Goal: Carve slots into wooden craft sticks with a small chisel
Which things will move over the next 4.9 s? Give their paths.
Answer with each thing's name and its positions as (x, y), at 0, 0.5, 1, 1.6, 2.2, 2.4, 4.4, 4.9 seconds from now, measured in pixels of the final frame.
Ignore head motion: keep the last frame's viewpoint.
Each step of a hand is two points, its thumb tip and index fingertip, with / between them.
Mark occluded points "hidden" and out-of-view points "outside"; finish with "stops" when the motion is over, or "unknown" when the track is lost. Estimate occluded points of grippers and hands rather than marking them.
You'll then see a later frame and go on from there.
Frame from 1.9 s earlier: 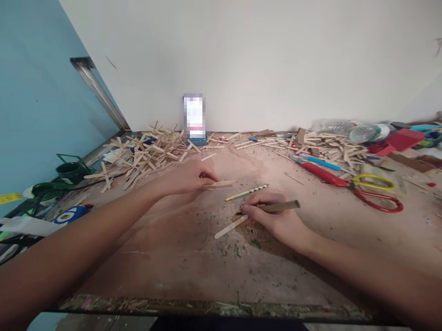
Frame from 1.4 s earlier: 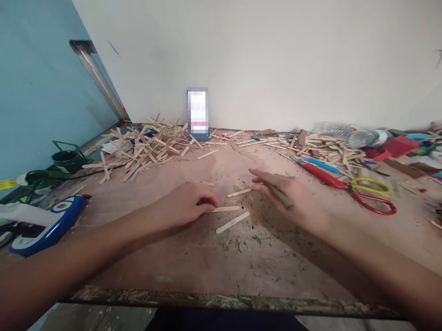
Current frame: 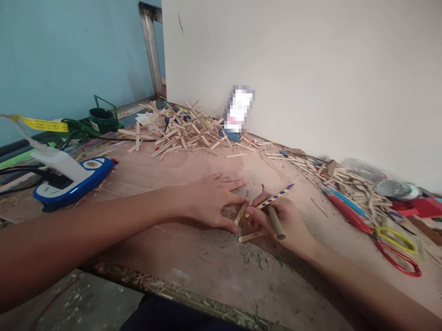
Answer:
small chisel with wooden handle: (274, 219) (268, 212) (265, 217) (265, 208) (261, 220) (262, 217) (263, 204) (262, 203)
yellow pencil with purple dots: (271, 200) (269, 193) (266, 197) (266, 192) (265, 200) (264, 198) (266, 188) (266, 189)
left hand: (237, 233)/(249, 202) (234, 235)/(250, 205) (234, 233)/(247, 207) (235, 234)/(247, 207) (236, 235)/(240, 211) (235, 234)/(241, 211) (234, 233)/(234, 225) unknown
right hand: (245, 206)/(246, 210) (241, 212)/(240, 206) (241, 212)/(240, 204) (241, 211)/(240, 204) (238, 212)/(238, 204) (238, 213)/(237, 204) (240, 201)/(240, 191) (241, 200)/(241, 192)

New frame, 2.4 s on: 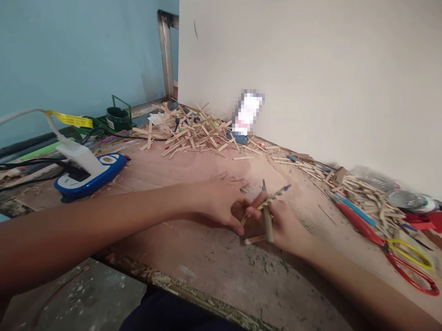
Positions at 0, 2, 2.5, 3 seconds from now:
small chisel with wooden handle: (267, 219) (268, 207) (268, 206) (277, 198)
yellow pencil with purple dots: (269, 200) (274, 191) (274, 192) (278, 182)
left hand: (240, 235)/(246, 213) (239, 234)/(239, 226) unknown
right hand: (244, 214)/(243, 206) (246, 202)/(246, 192) (247, 201)/(247, 193) (255, 188)/(258, 191)

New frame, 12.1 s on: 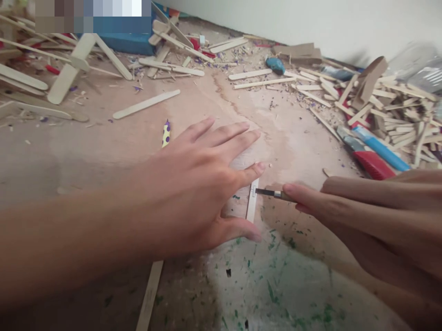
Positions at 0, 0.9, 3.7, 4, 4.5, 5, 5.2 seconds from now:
right hand: (327, 215)/(288, 197) (319, 204)/(283, 189) (323, 218)/(288, 192) (317, 218)/(285, 193) (316, 218)/(286, 195) (308, 207)/(286, 194) (310, 205)/(289, 195)

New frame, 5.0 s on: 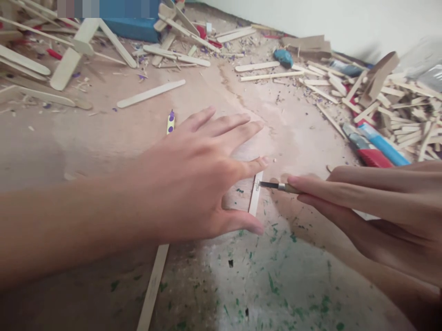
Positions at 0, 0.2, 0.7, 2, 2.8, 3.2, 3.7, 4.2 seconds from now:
small chisel with wooden handle: (296, 189) (296, 190) (295, 191) hidden hidden (295, 192) (306, 195) (303, 206)
wooden craft stick: (256, 193) (256, 193) (256, 193) (256, 193) (256, 193) (256, 193) (257, 217) (257, 203)
left hand: (264, 226)/(267, 163) (271, 226)/(266, 163) (264, 226)/(267, 162) (262, 224)/(265, 160) (261, 224)/(265, 160) (268, 217)/(260, 162) (252, 185)/(236, 196) (264, 223)/(236, 239)
right hand: (312, 202)/(291, 188) (314, 200)/(294, 189) (313, 204)/(281, 193) unknown

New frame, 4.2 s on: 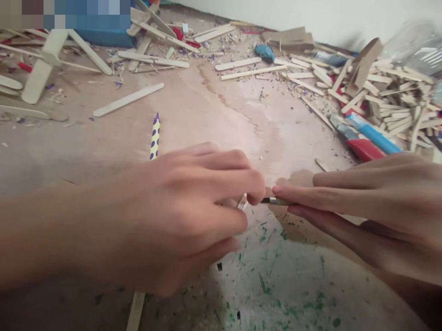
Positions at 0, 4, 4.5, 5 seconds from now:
small chisel with wooden handle: (289, 202) hidden (276, 209) hidden
left hand: (245, 223)/(221, 241) (254, 239)/(241, 185) (257, 240)/(243, 180) (257, 241)/(244, 180)

